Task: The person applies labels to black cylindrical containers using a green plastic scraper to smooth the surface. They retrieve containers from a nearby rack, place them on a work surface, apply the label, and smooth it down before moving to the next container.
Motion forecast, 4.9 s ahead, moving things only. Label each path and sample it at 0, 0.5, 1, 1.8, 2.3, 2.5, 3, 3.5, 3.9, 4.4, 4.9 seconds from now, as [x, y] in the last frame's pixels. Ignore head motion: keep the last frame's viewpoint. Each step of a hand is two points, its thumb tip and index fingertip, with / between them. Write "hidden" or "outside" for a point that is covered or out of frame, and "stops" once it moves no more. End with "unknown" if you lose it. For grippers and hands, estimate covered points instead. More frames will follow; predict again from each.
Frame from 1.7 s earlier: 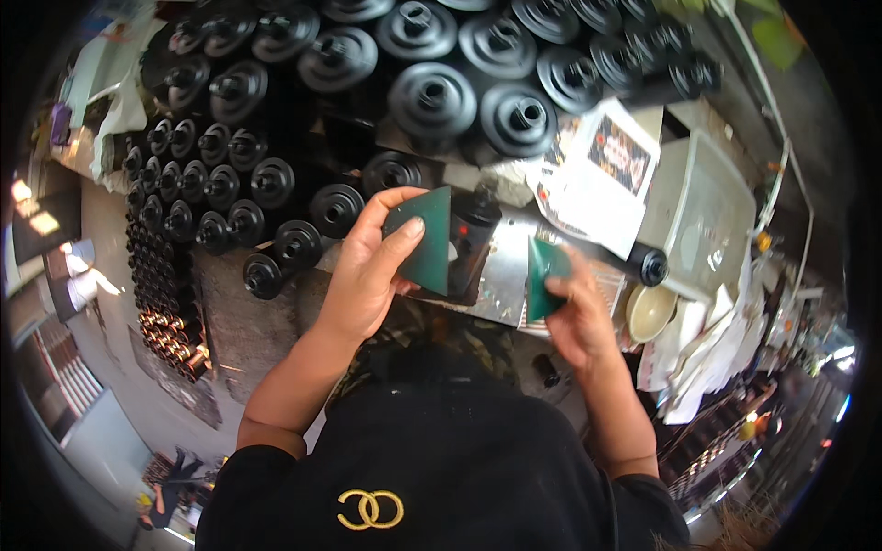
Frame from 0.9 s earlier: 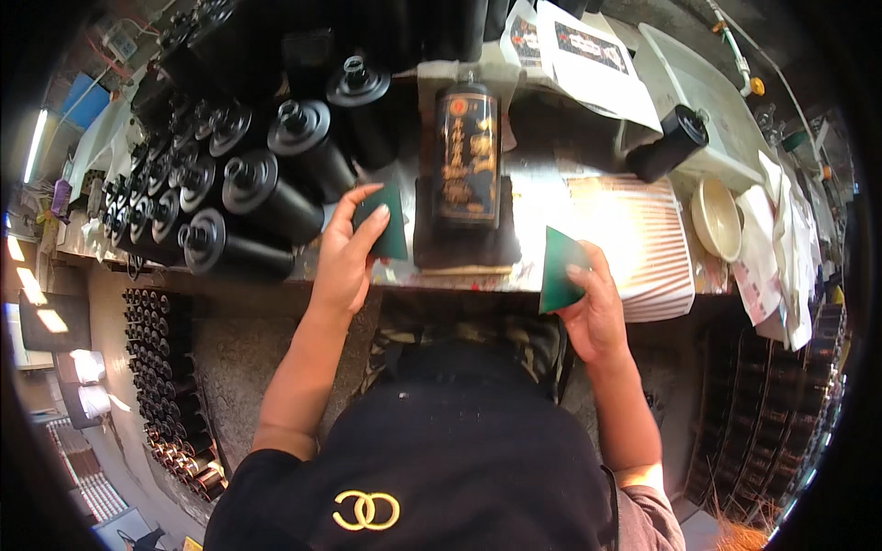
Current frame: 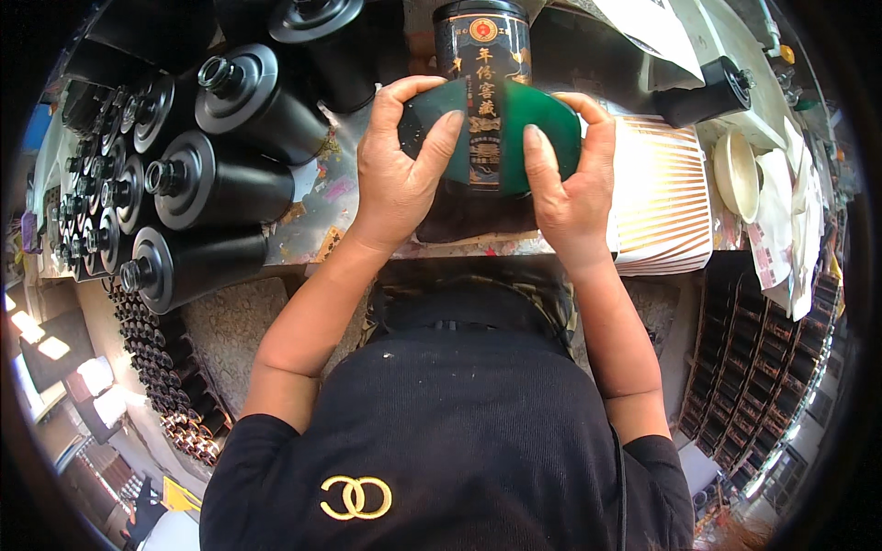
dark green plastic scraper: [438, 127] [429, 140] [437, 61] [430, 50] [411, 104] [464, 99] [411, 127] [462, 144] [408, 155] hidden hidden
bright green plastic scraper: [537, 135] [571, 144] [551, 75] [555, 67] [563, 101] [537, 115] [553, 135] [559, 132] [541, 148] [535, 113] [535, 168]
left hand: [462, 120]/[438, 86] [445, 127]/[423, 101] [455, 45]/[429, 30] [449, 22]/[429, 19] [422, 77]/[408, 73] [469, 79]/[447, 57] [425, 107]/[405, 96] [481, 128]/[455, 101] [409, 128]/[397, 128] [457, 195]/[441, 129] [456, 195]/[441, 124]
right hand: [528, 134]/[563, 99] [570, 136]/[580, 120] [550, 69]/[559, 48] [551, 54]/[558, 38] [558, 93]/[566, 76] [539, 114]/[559, 73] [557, 129]/[561, 111] [550, 131]/[574, 100] [540, 144]/[557, 121] [575, 134]/[568, 117] [570, 202]/[551, 179]

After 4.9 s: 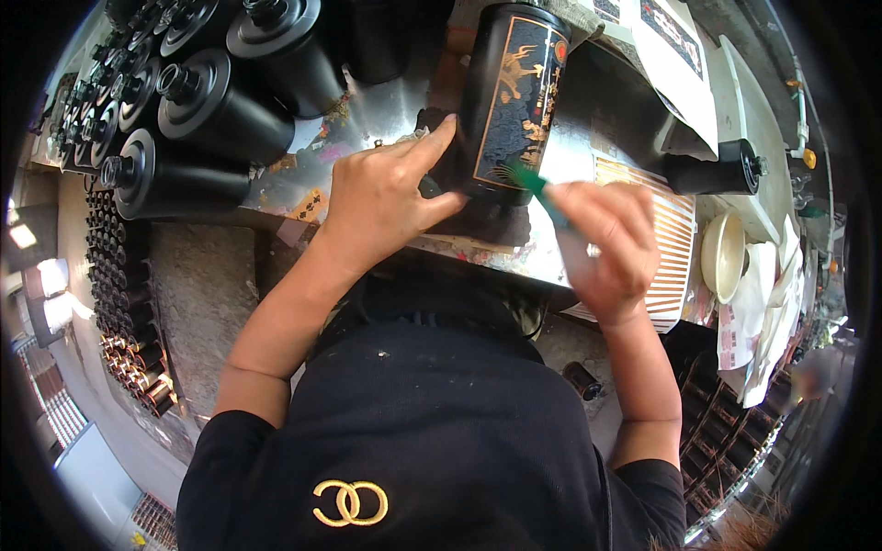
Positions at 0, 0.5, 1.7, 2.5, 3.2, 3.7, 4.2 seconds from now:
bright green plastic scraper: [531, 185] [482, 233] [525, 104] [525, 99] [576, 40] [562, 62] [591, 371]
black bottle with ornate label: [510, 105] [516, 105] [507, 108] [495, 108] [485, 106] [480, 109] [442, 69]
left hand: [446, 192]/[453, 119] [460, 199]/[462, 127] [452, 208]/[449, 105] [453, 196]/[444, 92] [440, 193]/[447, 96] [431, 194]/[428, 107] [367, 124]/[371, 116]
right hand: [554, 228]/[543, 197] [522, 234]/[496, 209] [578, 124]/[557, 109] [574, 119]/[564, 108] [575, 83]/[581, 64] [575, 109]/[578, 87] [624, 334]/[610, 342]

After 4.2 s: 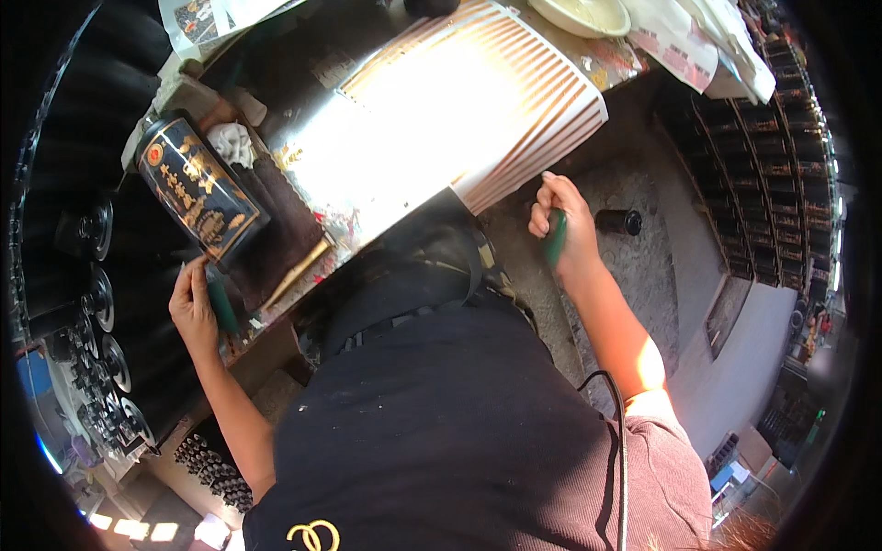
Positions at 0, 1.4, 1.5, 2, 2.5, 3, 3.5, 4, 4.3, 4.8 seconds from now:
bright green plastic scraper: [555, 237] [294, 116] [285, 109] [273, 92] [279, 96] [258, 98] [264, 122] [266, 129] [266, 130] [263, 139]
black bottle with ornate label: [201, 189] [247, 184] [246, 184] [240, 187] [236, 186] [227, 184] [207, 193] stops
thin gold decal strip: hidden [222, 87] [214, 87] [206, 73] [214, 75] [197, 78] [185, 112] [184, 118] [186, 118] [186, 129]
left hand: [204, 270]/[205, 261] [167, 151]/[198, 139] [159, 159]/[192, 144] [165, 159]/[189, 146] [172, 152]/[186, 153] [174, 161]/[179, 154] [158, 151]/[160, 143] [156, 147]/[161, 140] [157, 148]/[161, 141] [157, 156]/[161, 144]
right hand: [549, 173]/[544, 193] [243, 47]/[221, 64] [236, 44]/[213, 61] [231, 30]/[202, 46] [235, 36]/[211, 52] [217, 38]/[191, 57] [212, 74]/[202, 81] [215, 75]/[210, 84] [216, 78]/[214, 87] [210, 97]/[218, 102]

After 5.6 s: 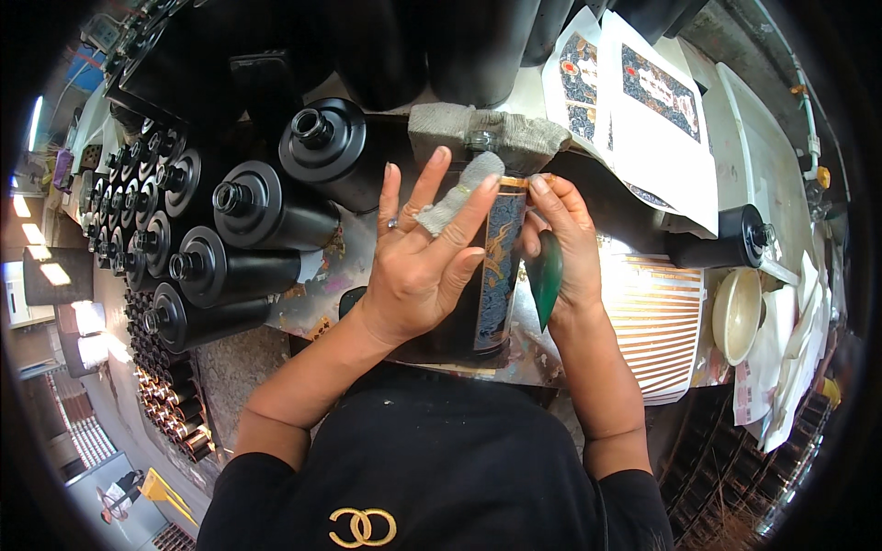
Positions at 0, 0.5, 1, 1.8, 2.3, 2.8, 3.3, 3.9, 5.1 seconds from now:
bright green plastic scraper: [546, 277] [543, 278] [537, 315] [536, 290] [540, 278] [534, 283] [535, 285] [545, 292] [550, 287]
thin gold decal strip: [513, 182] [494, 176] [510, 214] [513, 184] [509, 181] [512, 182] [489, 181] [499, 176] [500, 178]
left hand: [486, 247]/[489, 184] [441, 222]/[435, 165] [455, 212]/[457, 166] [465, 179]/[460, 155] [464, 172]/[459, 157] [476, 175]/[461, 157] [462, 217]/[420, 157] [451, 204]/[408, 141] [490, 252]/[431, 159]
right hand: [539, 182]/[536, 182] [539, 180]/[533, 182] [543, 210]/[538, 186] [567, 179]/[566, 172] [562, 175]/[558, 172] [557, 181]/[552, 178] [558, 183]/[546, 175] [577, 198]/[560, 188] [581, 196]/[561, 187]

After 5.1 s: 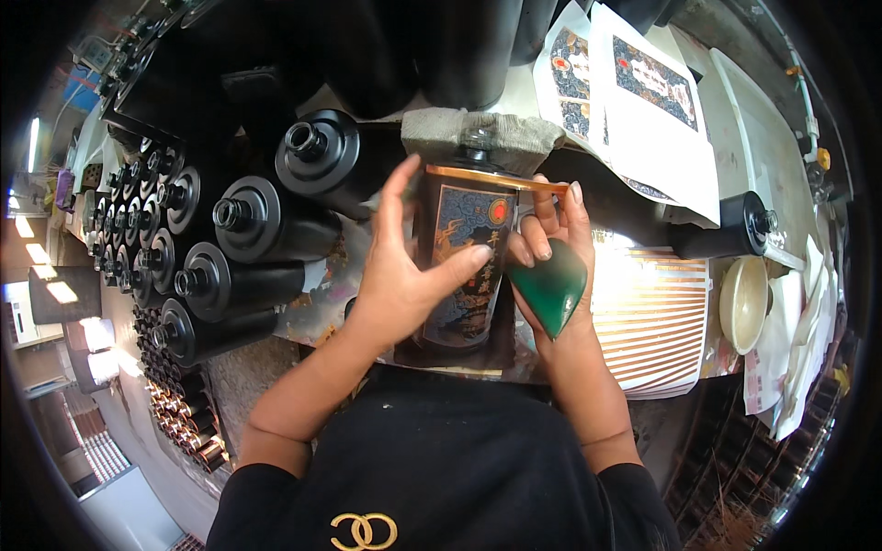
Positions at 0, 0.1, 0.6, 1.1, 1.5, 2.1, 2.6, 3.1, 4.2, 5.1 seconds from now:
left hand: [489, 255]/[426, 165] [454, 238]/[431, 174] [448, 176]/[420, 136] [499, 271]/[437, 159] [442, 216]/[411, 161] [440, 188]/[403, 145] [442, 172]/[446, 144] [461, 165]/[467, 159] [438, 203]/[436, 175] [478, 192]/[427, 160]
right hand: [578, 193]/[557, 185] [580, 191]/[558, 185] [567, 196]/[549, 190] [570, 196]/[555, 188] [573, 199]/[557, 186] [563, 194]/[549, 186] [570, 191]/[553, 185] [580, 187]/[575, 183] [551, 189]/[550, 183] [549, 190]/[546, 189]

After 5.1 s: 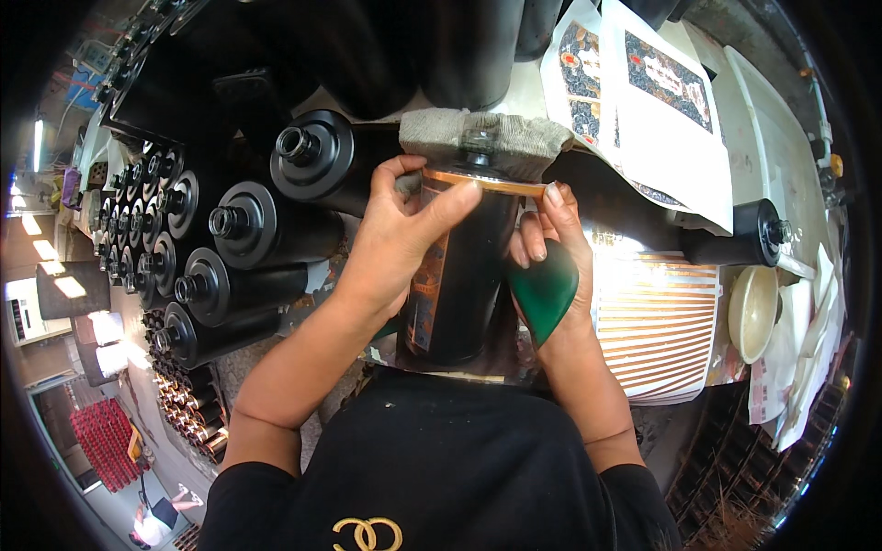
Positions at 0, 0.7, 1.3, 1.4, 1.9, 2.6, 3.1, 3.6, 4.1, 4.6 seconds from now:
bright green plastic scraper: [544, 289] [546, 289] [550, 293] [550, 293] [550, 289] [542, 291] [543, 318] [532, 315] [527, 314] [529, 300]
thin gold decal strip: [493, 185] [518, 187] [496, 186] [496, 185] [495, 186] [498, 184] [474, 178] [479, 171] [480, 174] [466, 173]
left hand: [478, 199]/[428, 161] [478, 257]/[450, 179] [476, 184]/[418, 127] [479, 186]/[420, 127] [466, 175]/[420, 124] [472, 184]/[458, 158] [448, 226]/[431, 174] [437, 182]/[425, 155] [474, 182]/[430, 151] [416, 162]/[438, 156]
right hand: [556, 194]/[553, 193] [557, 196]/[552, 187] [562, 200]/[556, 188] [565, 199]/[559, 188] [563, 196]/[557, 184] [554, 196]/[558, 183] [551, 207]/[505, 205] [525, 196]/[494, 207] [524, 196]/[493, 207] [500, 172]/[495, 204]

